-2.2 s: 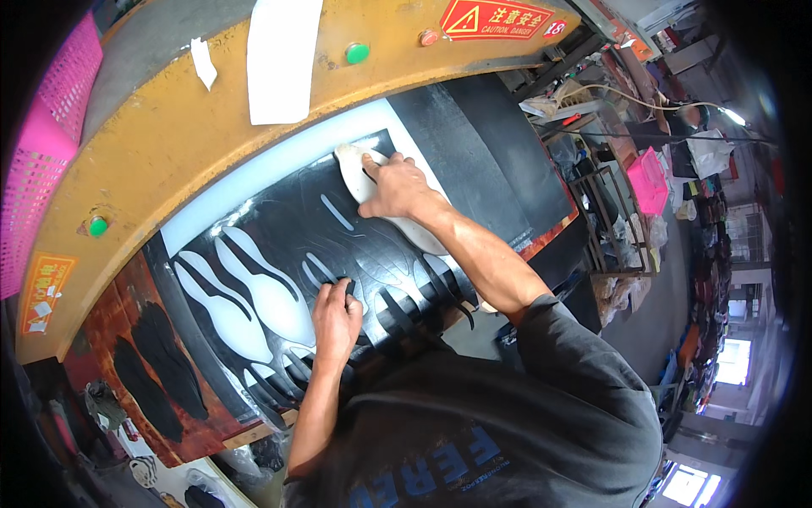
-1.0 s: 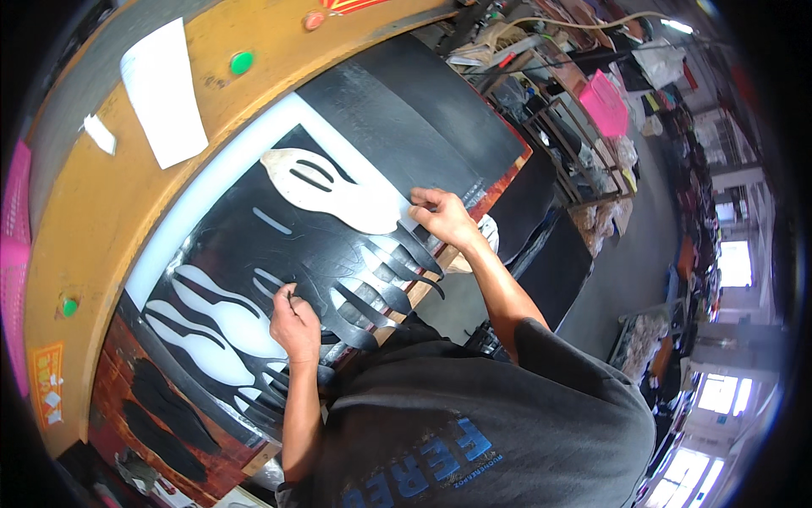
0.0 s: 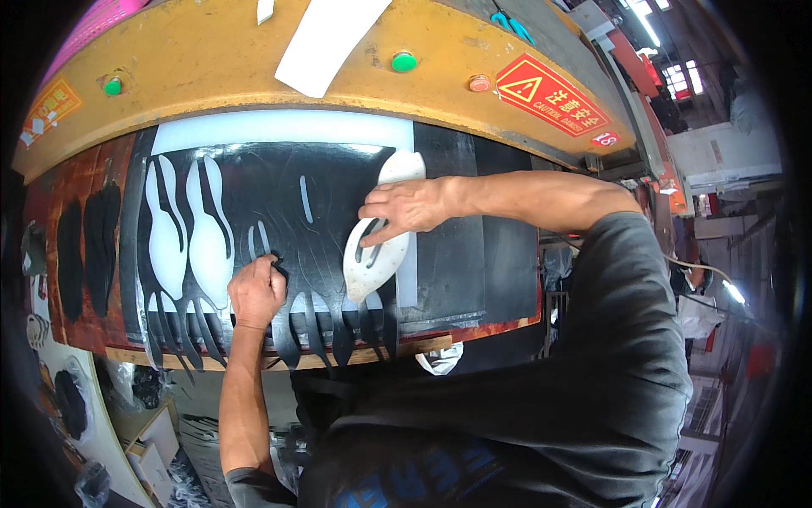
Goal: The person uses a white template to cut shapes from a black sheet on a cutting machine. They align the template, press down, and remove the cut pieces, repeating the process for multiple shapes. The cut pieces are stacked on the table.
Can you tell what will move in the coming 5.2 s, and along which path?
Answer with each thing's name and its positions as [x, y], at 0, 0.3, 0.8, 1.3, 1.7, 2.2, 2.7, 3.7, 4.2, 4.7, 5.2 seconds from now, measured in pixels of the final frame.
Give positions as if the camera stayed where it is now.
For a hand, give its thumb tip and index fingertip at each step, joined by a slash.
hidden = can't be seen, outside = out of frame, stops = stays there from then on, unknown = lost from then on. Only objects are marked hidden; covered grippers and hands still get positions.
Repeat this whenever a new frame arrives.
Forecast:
white sole-shaped cutting template: [384, 229] [377, 225] [378, 215] [380, 204] [363, 204] [363, 214] [361, 217] [357, 215] [361, 201] stops
small black scrap strips: [275, 263] [271, 261] [278, 263] [280, 264] [277, 263] [271, 263] [261, 260] [309, 259] [335, 267] [339, 268] [330, 261]
left hand: [270, 269]/[271, 260] [268, 269]/[269, 260] [272, 266]/[275, 258] [276, 268]/[279, 259] [272, 268]/[275, 260] [267, 265]/[271, 256] [261, 262]/[261, 253] [304, 257]/[308, 249] [329, 271]/[332, 262] [330, 273]/[334, 262] [325, 266]/[331, 254]
right hand: [402, 221]/[364, 241] [396, 234]/[397, 196] [345, 248]/[368, 206] [371, 250]/[372, 210] [359, 260]/[352, 225] [387, 251]/[400, 219] [370, 297]/[400, 267] [364, 272]/[391, 230] [352, 250]/[365, 212] [349, 248]/[359, 216] [358, 229]/[379, 200]

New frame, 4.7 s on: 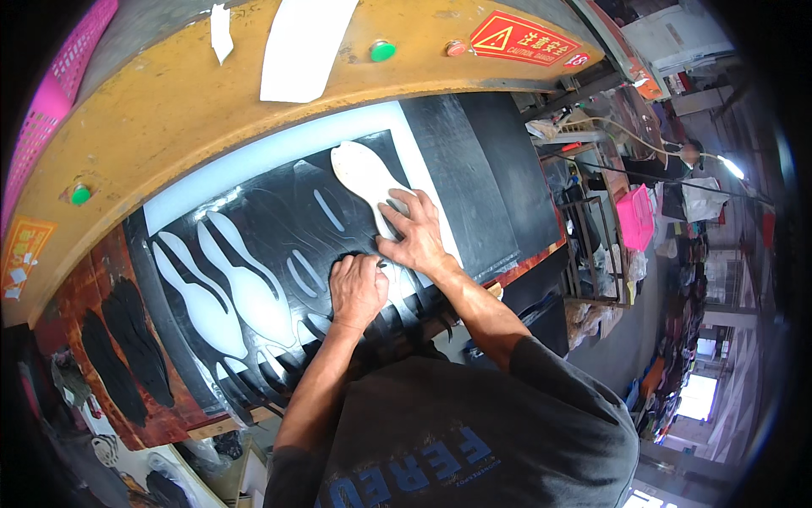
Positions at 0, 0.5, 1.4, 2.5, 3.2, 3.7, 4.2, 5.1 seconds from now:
white sole-shaped cutting template: [376, 193] [377, 197] [384, 208] [384, 208] [384, 197] [366, 175] [364, 173] [395, 199]
black slotted sole cutout: [336, 222] [336, 222] [336, 222] [336, 222] [336, 222] [336, 222] [337, 218] [351, 233]
small black scrap strips: [382, 263] [371, 260] [342, 262] [509, 298] hidden hidden hidden hidden
left hand: [375, 270]/[375, 259] [368, 265]/[369, 253] [351, 260]/[345, 258] [452, 338]/[443, 302] [370, 282]/[352, 255] [321, 188]/[300, 158] [308, 190]/[311, 177] [335, 206]/[326, 196]
right hand: [383, 240]/[381, 208] [388, 222]/[395, 187] [408, 275]/[414, 259] [512, 297]/[512, 303] [402, 231]/[407, 199] [382, 225]/[390, 188] [377, 221]/[387, 184] [368, 209]/[378, 175]

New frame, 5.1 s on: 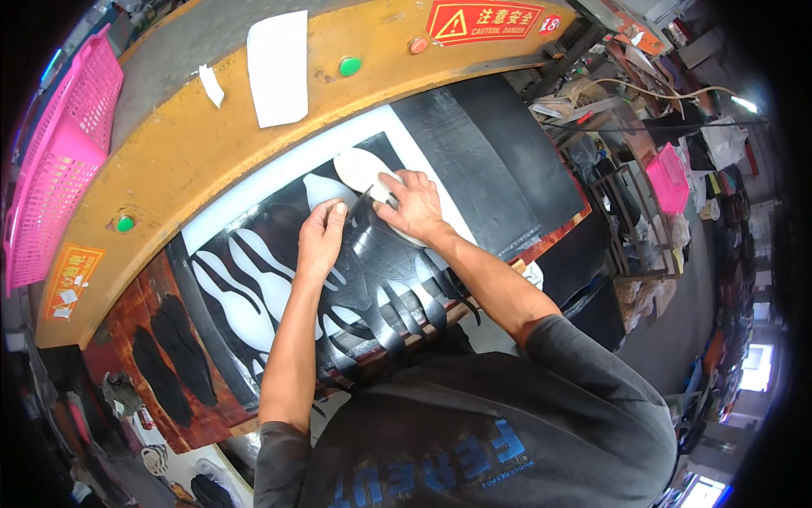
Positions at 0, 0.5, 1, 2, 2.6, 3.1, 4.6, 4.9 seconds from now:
white sole-shaped cutting template: [376, 183] [386, 207] stops
black slotted sole cutout: [363, 229] [340, 205] [340, 212] [339, 212] [343, 216] [348, 227] [371, 245] [351, 240]
left hand: [342, 206]/[337, 201] [329, 196]/[342, 206] [322, 199]/[335, 210] [308, 193]/[317, 207] [307, 190]/[312, 206] [308, 191]/[310, 207] [386, 290]/[390, 300] [331, 262]/[347, 277]
right hand: [379, 207]/[383, 175] [368, 216]/[362, 194] [368, 248]/[361, 231] [361, 219]/[362, 218] [390, 299]/[389, 297] [426, 324]/[422, 322] [361, 235]/[356, 232] [355, 221]/[355, 230]

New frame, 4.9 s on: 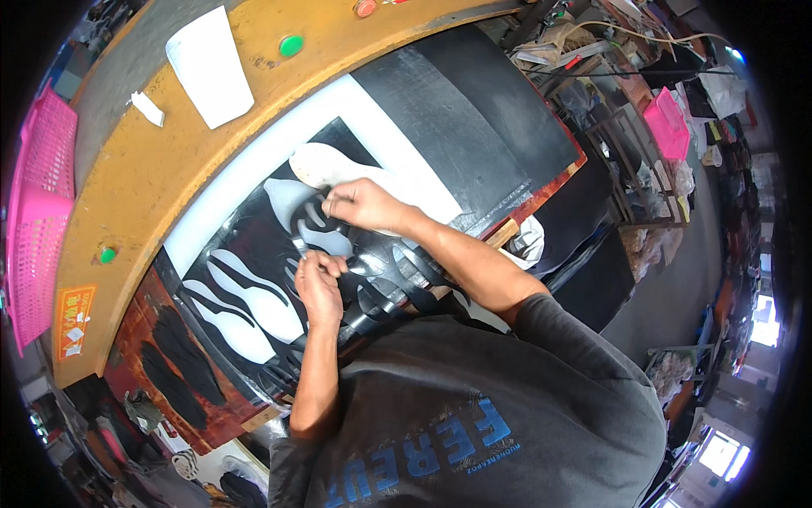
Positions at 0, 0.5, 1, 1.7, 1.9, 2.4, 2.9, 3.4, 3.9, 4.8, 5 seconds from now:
black slotted sole cutout: [287, 267] [287, 267] [287, 267] [287, 267] [287, 267] [285, 255] [123, 175] [174, 216] [164, 167] [157, 368] [187, 352]
left hand: [308, 250]/[326, 263] [316, 262]/[314, 252] [311, 287]/[308, 279] [337, 303]/[350, 304] [339, 295]/[352, 292] [349, 281]/[335, 295] [354, 277]/[337, 296] [198, 243]/[196, 224] [254, 282]/[201, 298] [164, 408]/[168, 392] [224, 389]/[217, 394]
right hand: [325, 204]/[328, 212] [433, 249]/[426, 273] [397, 250]/[392, 235] [368, 301]/[335, 281] [368, 300]/[335, 280] [309, 257]/[315, 250] [94, 152]/[118, 155] [155, 178]/[157, 195] [118, 159]/[121, 159] [386, 170]/[379, 176] [448, 180]/[444, 178]

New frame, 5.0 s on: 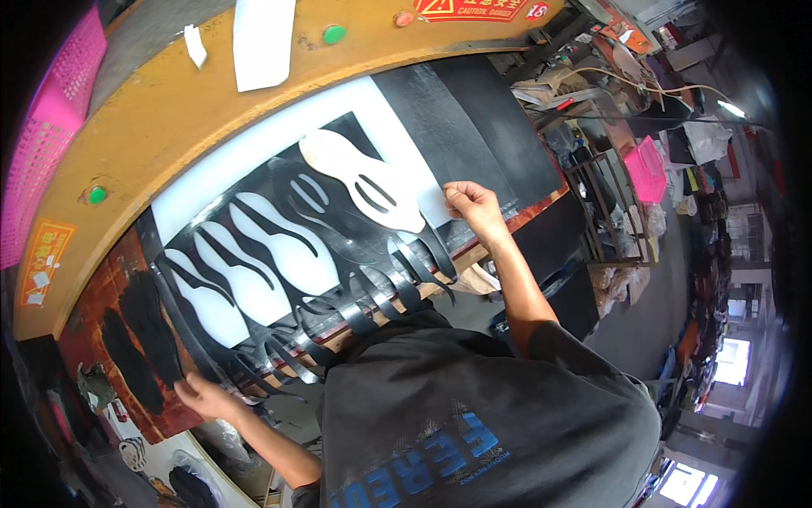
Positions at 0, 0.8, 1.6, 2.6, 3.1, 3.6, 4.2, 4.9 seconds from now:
black sheet with cutouts: [294, 254] [294, 254] [312, 240] [301, 249] [304, 238] [312, 243] [310, 240] [301, 229]
black slotted sole cutout: [321, 207] [321, 207] [321, 207] [321, 207] [316, 196] [319, 226] [331, 218] [331, 218]
left hand: [187, 373]/[178, 378] [357, 223]/[346, 199] [309, 229]/[293, 210] [324, 218]/[306, 198] [288, 191]/[283, 180] [308, 259]/[307, 239] [295, 184]/[288, 159] [296, 172]/[291, 151]
right hand: [445, 190]/[441, 188] [419, 246]/[416, 224] [425, 230]/[420, 226] [371, 166]/[370, 146] [359, 169]/[360, 151] [359, 161]/[361, 146] [332, 187]/[328, 136] [344, 187]/[348, 139]

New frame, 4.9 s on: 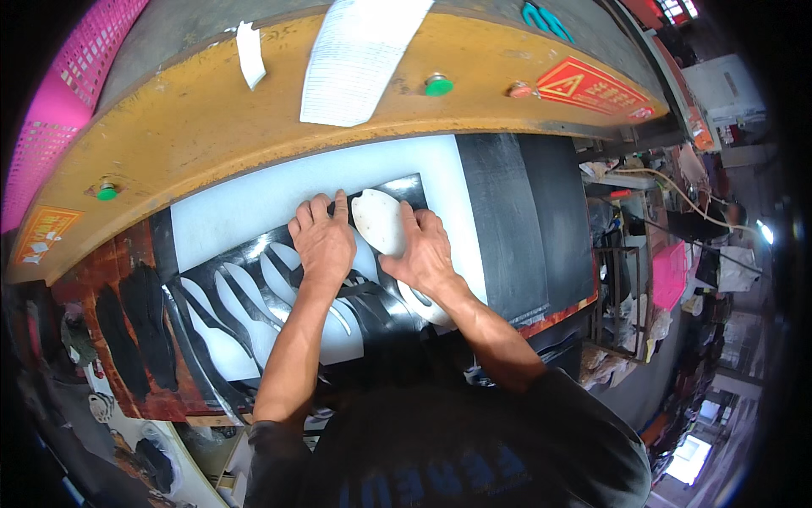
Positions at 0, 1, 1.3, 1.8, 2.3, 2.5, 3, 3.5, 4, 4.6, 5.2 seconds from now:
white sole-shaped cutting template: [396, 248] [396, 245] [400, 248] [411, 254] [411, 254] [411, 254] [411, 254] [411, 254] [411, 254] [411, 254] hidden
black sheet with cutouts: [330, 290] [322, 291] [331, 295] [328, 300] [328, 300] [328, 300] [329, 302] [337, 307] [349, 315] [414, 370] [414, 370]
black slotted sole cutout: [368, 302] [368, 302] [368, 302] [368, 302] [356, 306] [356, 304] [347, 295] [346, 293] [339, 292] [339, 230] hidden
red-brown sliding press table: [355, 279] [355, 279] [355, 279] [355, 279] [355, 279] [355, 279] [355, 279] [355, 279] [355, 279] [367, 247] [389, 240]
left hand: [339, 222]/[340, 194] [345, 219]/[346, 194] [338, 220]/[335, 192] [323, 277]/[318, 255] [302, 325]/[297, 314] [325, 329]/[317, 312] [330, 309]/[318, 286] [331, 311]/[323, 286] [324, 316]/[302, 292] [336, 346]/[330, 338] [329, 298]/[321, 292]
right hand: [386, 257]/[407, 202] [390, 255]/[408, 203] [397, 259]/[425, 203] [470, 298]/[472, 284] [465, 299]/[463, 285] [469, 301]/[471, 284] [428, 315]/[442, 295] [431, 313]/[443, 298] [440, 314]/[445, 291] [473, 306]/[475, 293] [499, 293]/[480, 291]

